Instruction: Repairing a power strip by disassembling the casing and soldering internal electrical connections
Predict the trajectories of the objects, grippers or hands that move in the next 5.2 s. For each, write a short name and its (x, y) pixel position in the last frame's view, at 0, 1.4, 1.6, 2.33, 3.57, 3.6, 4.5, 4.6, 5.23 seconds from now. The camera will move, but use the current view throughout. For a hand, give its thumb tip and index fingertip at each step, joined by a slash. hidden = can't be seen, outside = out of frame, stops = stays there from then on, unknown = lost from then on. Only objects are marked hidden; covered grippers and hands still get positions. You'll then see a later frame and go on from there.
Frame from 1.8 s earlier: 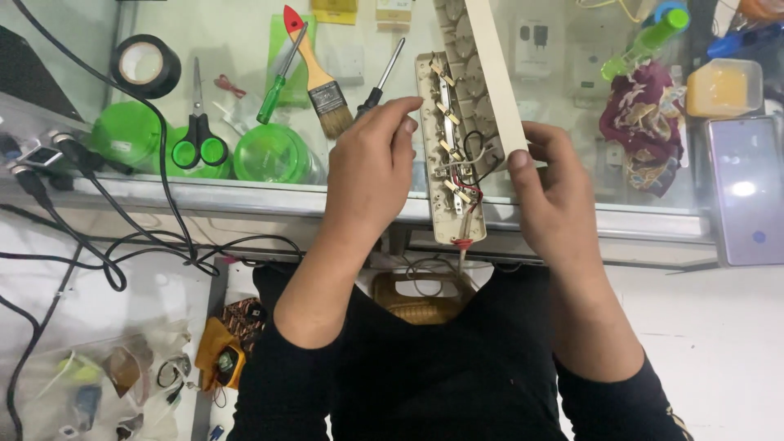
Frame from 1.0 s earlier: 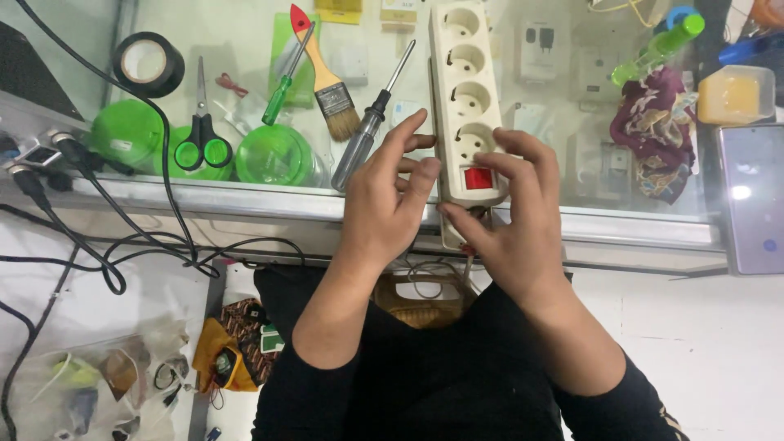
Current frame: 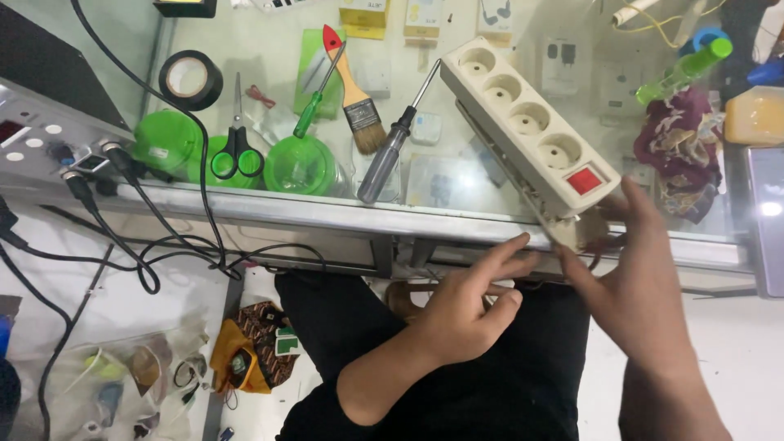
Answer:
white power strip cover with red switch: (529, 125) (523, 196) stops
power strip base with metal contacts: (521, 184) (541, 206) stops
beige power cord with plug: (610, 267) (610, 267) (610, 267) (610, 267) (610, 267) (610, 267) (517, 279) (514, 277) outside
white test probe with yellow wire: (635, 10) (635, 10) (635, 10) (635, 10) outside outside (300, 401) (321, 386) (362, 296)
blue and grey test probe: (692, 8) (692, 8) (692, 8) (692, 8) outside (727, 93) hidden hidden hidden
left hand: (511, 294)/(519, 230) (473, 205)/(461, 162) (471, 207)/(460, 166) (468, 197)/(468, 164) (446, 205)/(460, 182) (450, 218)/(469, 188) (355, 370)/(346, 385) (370, 372)/(366, 393) (393, 306)/(397, 298)
right hand: (558, 256)/(622, 177) (653, 263)/(709, 186) outside outside/(756, 5) outside outside (436, 288)/(441, 275) (447, 290)/(454, 285) outside

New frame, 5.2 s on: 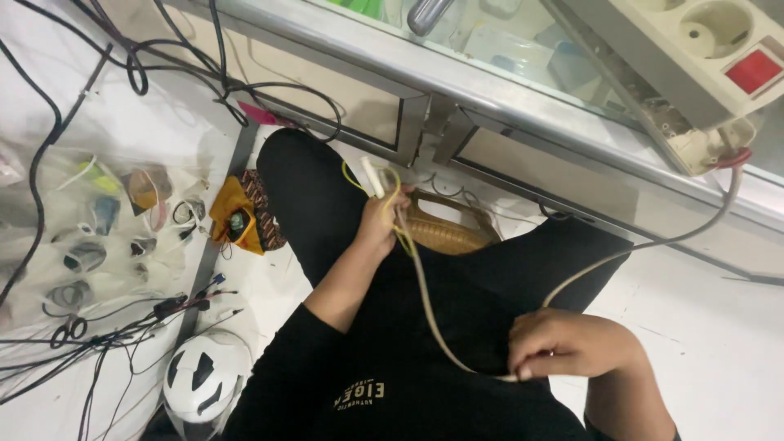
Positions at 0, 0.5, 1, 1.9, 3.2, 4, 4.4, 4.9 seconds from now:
beige power cord with plug: (490, 374) (470, 297) (477, 322) (483, 267) (376, 258) (563, 302) (579, 253) (606, 219)
white test probe with yellow wire: (375, 181) (405, 270) (319, 220) (388, 234) (28, 409) (323, 220) (302, 160) (410, 112)
blue and grey test probe: hidden hidden hidden hidden hidden hidden (370, 146) (498, 160)
left hand: (406, 198)/(411, 192) (411, 310)/(422, 320) (342, 204)/(352, 199) (420, 263)/(435, 272) outside/(218, 436) (356, 195)/(314, 198) (359, 180)/(403, 157) (498, 126)/(573, 142)
right hand: (512, 377)/(519, 385) (434, 213)/(429, 207) (524, 363)/(533, 366) (491, 284)/(472, 270) (415, 221)/(389, 207) (693, 353)/(675, 321) (628, 280)/(605, 269) (665, 244)/(618, 184)

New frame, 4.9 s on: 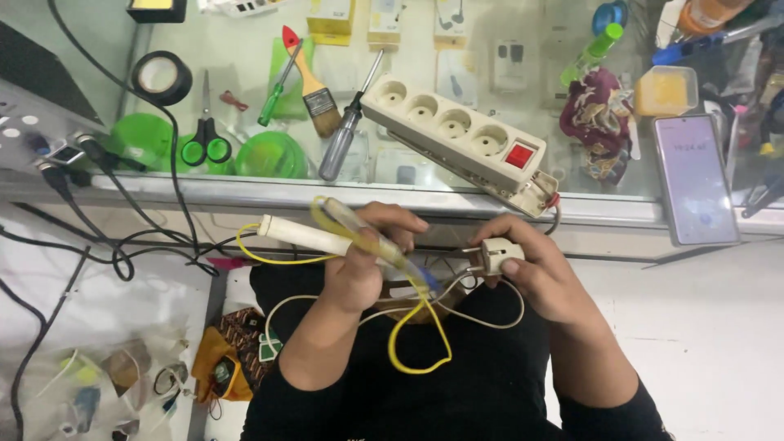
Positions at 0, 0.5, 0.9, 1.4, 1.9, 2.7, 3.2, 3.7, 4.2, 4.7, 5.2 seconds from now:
beige power cord with plug: (492, 260) (493, 256) (484, 263) (453, 301) (464, 293) (469, 285) (445, 284) (483, 265) (311, 257) (502, 262) (500, 289)
white test probe with yellow wire: (316, 239) (363, 250) (381, 215) (420, 191) (440, 192) (452, 180) (487, 194) (321, 257) (410, 279) (370, 290) (395, 285)
blue and grey test probe: (382, 249) (409, 241) (431, 240) (445, 248) (450, 246) (458, 236) (471, 242) (577, 246) (457, 241) (409, 254) (431, 254)
left hand: (362, 234)/(424, 224) (428, 251)/(433, 241) (437, 227)/(440, 228) (454, 217)/(453, 235) (466, 219)/(460, 236) (476, 204)/(460, 226) (496, 226)/(476, 206) (414, 240)/(409, 190) (482, 247)/(481, 235) (430, 255)/(430, 253) (460, 257)/(458, 250)
right hand: (505, 266)/(472, 237) (473, 250)/(460, 259) (467, 262)/(467, 276) (460, 277)/(472, 293) (466, 272)/(463, 276) (461, 271)/(471, 279) (463, 275)/(471, 272) (536, 290)/(523, 286) (478, 281)/(474, 281) (481, 262)/(495, 246) (512, 275)/(515, 261)

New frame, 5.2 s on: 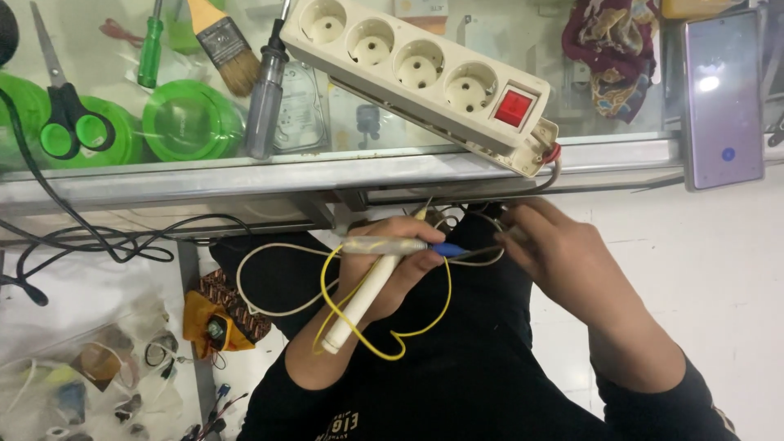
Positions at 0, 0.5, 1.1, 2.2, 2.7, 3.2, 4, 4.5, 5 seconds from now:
beige power cord with plug: (490, 257) (477, 263) (497, 248) (457, 227) (495, 216) (479, 219) (512, 204) (535, 170) (501, 192)
white test probe with yellow wire: (365, 294) (393, 272) (370, 269) (399, 309) (262, 324) (200, 246) (281, 280) (236, 72) (457, 27)
blue and grey test probe: (407, 247) (433, 226) (421, 236) (455, 276) (537, 272) (517, 275) (538, 240) (521, 219) (534, 218)
left hand: (443, 251)/(440, 236) (459, 232)/(463, 228) (443, 239)/(450, 230) (459, 288)/(462, 250) (350, 251)/(339, 230) (294, 270)/(326, 235) (340, 263)/(302, 220) (373, 115)/(380, 94) (503, 73)/(476, 83)
right hand: (502, 240)/(506, 223) (487, 251)/(479, 246) (487, 247)/(481, 246) (515, 240)/(493, 242) (598, 224)/(569, 226) (564, 246)/(531, 248) (591, 199)/(568, 194) (576, 164)/(551, 156) (573, 169)/(537, 169)

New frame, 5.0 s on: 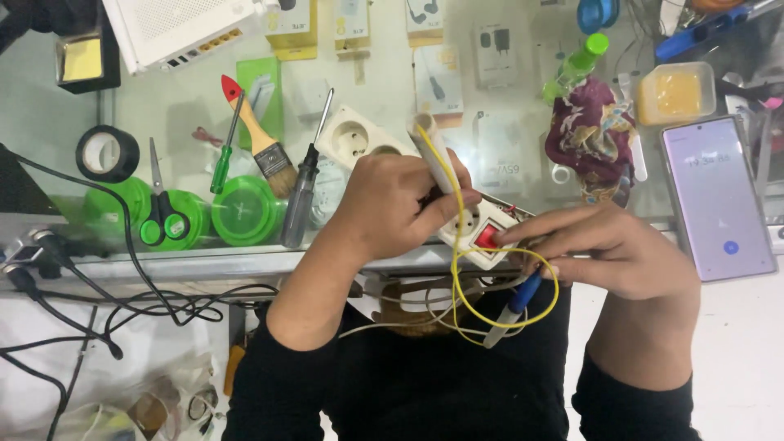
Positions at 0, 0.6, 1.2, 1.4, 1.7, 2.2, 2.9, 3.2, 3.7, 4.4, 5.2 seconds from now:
white power strip cover with red switch: (420, 186) (420, 183) (413, 183) (415, 182) (414, 182) (440, 179) (477, 139) (446, 123) stops
beige power cord with plug: (484, 284) (494, 281) (466, 288) (464, 284) (467, 280) (488, 291) (483, 292) (484, 285) (497, 275) (496, 268) (497, 267)
white test probe with yellow wire: (436, 157) (418, 257) (396, 261) (403, 264) (386, 283) (401, 198) (459, 135) (370, 244) (393, 294) (381, 268) (397, 278)
blue and grey test probe: (513, 309) (513, 308) (506, 310) (505, 309) (506, 309) (530, 323) (524, 316) (522, 315) (517, 313) (518, 308) (519, 305)
left hand: (472, 193)/(457, 194) (467, 236)/(464, 219) (440, 242)/(433, 234) (445, 241)/(435, 235) (439, 252)/(437, 232) (419, 210)/(432, 171) (472, 142)/(486, 108) (423, 222)/(432, 174) (425, 273)/(422, 252) (422, 254)/(427, 239) (435, 252)/(436, 234)
right hand: (545, 267)/(516, 264) (544, 270)/(514, 267) (541, 274)/(520, 277) (541, 274)/(521, 275) (544, 274)/(522, 273) (568, 288)/(546, 279) (557, 282)/(535, 280) (560, 280)/(539, 274) (550, 282)/(527, 274) (546, 271)/(525, 269) (548, 272)/(526, 271)

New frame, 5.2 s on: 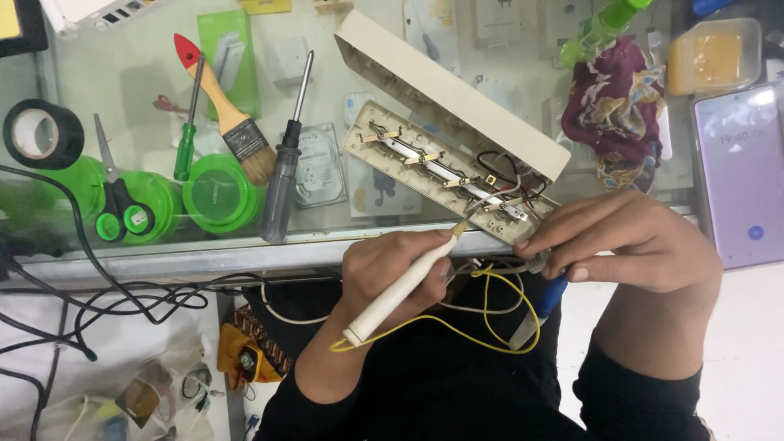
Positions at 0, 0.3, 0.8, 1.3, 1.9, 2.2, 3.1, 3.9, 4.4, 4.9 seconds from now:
beige power cord with plug: (512, 269) (510, 272) (503, 274) (491, 274) (490, 273) (490, 274) (489, 277) (494, 277) (497, 275) (508, 273)
white test probe with yellow wire: (402, 285) (412, 268) (327, 260) (290, 258) (299, 252) (303, 249) (289, 219) (325, 209) (314, 229) (321, 227)
left hand: (443, 255)/(445, 235) (451, 240)/(451, 218) (376, 226)/(374, 197) (338, 223)/(340, 208) (344, 219)/(345, 203) (348, 214)/(347, 201) (327, 179)/(324, 161) (366, 178)/(363, 154) (362, 195)/(362, 173) (376, 191)/(373, 174)

